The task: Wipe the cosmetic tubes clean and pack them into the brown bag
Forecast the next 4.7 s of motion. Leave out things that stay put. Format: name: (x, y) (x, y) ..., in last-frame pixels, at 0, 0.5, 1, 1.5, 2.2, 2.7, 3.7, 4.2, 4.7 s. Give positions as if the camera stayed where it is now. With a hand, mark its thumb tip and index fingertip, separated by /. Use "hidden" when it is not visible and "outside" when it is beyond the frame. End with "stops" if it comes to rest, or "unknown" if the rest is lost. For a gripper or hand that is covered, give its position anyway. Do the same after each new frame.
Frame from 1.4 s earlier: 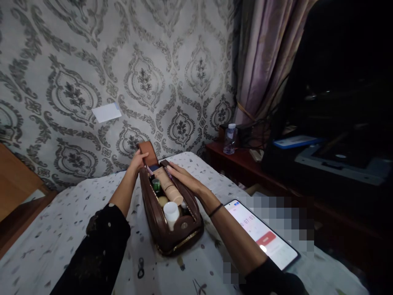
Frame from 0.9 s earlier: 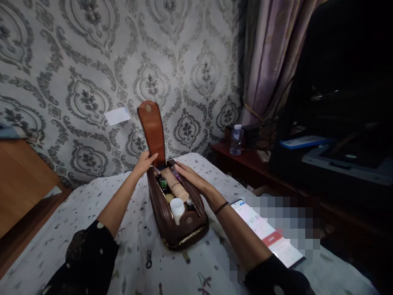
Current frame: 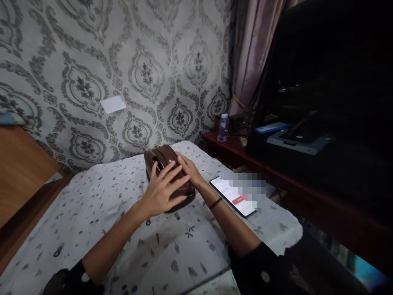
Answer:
left hand: (181, 190)/(189, 177) (175, 186)/(180, 170) (171, 179)/(174, 164) (151, 153)/(154, 151) (152, 154)/(153, 152) (147, 147)/(149, 152) unknown
right hand: (178, 156)/(172, 152) (173, 162)/(172, 152) (171, 166)/(170, 156) (171, 168)/(169, 159) (164, 178)/(169, 162) (165, 180)/(167, 164) (161, 181)/(164, 166) stops

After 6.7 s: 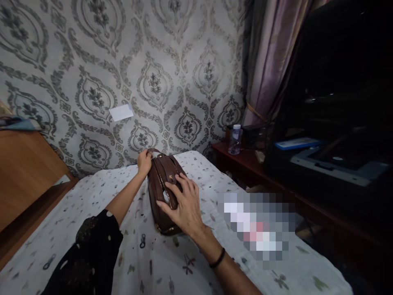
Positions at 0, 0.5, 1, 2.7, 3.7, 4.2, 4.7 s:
left hand: (150, 153)/(152, 156) (159, 151)/(157, 153) (167, 151)/(163, 153) unknown
right hand: (159, 199)/(165, 184) (164, 197)/(165, 183) (164, 202)/(165, 183) (166, 199)/(166, 183) (159, 181)/(156, 177) (157, 171)/(156, 168) (155, 169)/(155, 167)

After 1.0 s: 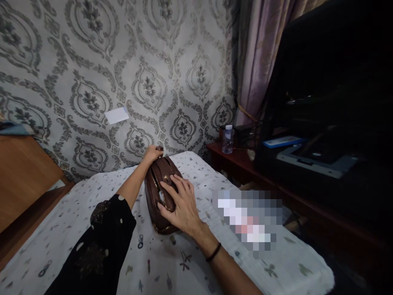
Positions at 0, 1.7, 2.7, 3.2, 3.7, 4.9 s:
right hand: (161, 201)/(161, 183) (162, 198)/(161, 184) (155, 181)/(152, 177) (153, 172)/(152, 169) (151, 170)/(152, 168) (154, 165)/(156, 167)

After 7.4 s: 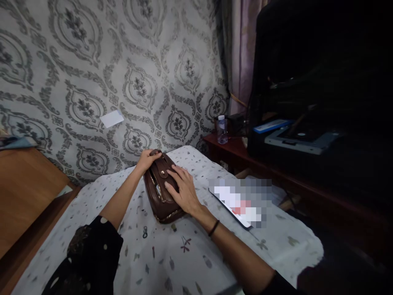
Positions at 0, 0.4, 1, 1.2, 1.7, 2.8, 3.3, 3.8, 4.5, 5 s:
left hand: (161, 154)/(159, 158) (148, 157)/(149, 159) (147, 161)/(146, 165) (147, 165)/(149, 167) (150, 166)/(153, 167) (150, 166)/(152, 167) (145, 160)/(149, 163) (156, 157)/(156, 155) (165, 158)/(162, 161) (153, 162)/(148, 164)
right hand: (166, 183)/(166, 172) (169, 189)/(166, 174) (168, 190)/(165, 175) (167, 190)/(165, 175) (168, 188)/(168, 174) (169, 192)/(166, 177) (164, 204)/(165, 177) (169, 192)/(164, 179) (167, 193)/(164, 177) (171, 189)/(170, 173)

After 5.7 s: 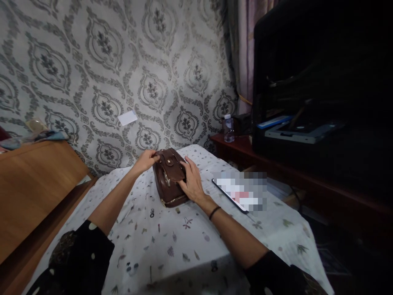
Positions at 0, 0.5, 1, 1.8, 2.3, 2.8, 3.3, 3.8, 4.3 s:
left hand: (159, 157)/(157, 160) (173, 151)/(170, 155) (173, 155)/(171, 156) (162, 165)/(157, 169) (176, 156)/(174, 160) (177, 158)/(174, 162) (177, 165)/(176, 166) (175, 172)/(176, 165) (170, 167)/(168, 170)
right hand: (177, 176)/(178, 161) (177, 176)/(175, 166) (176, 177)/(175, 165) (183, 177)/(174, 167) (186, 177)/(181, 170) (179, 179)/(180, 165) (183, 178)/(182, 172) (182, 177)/(180, 174) (178, 177)/(175, 172)

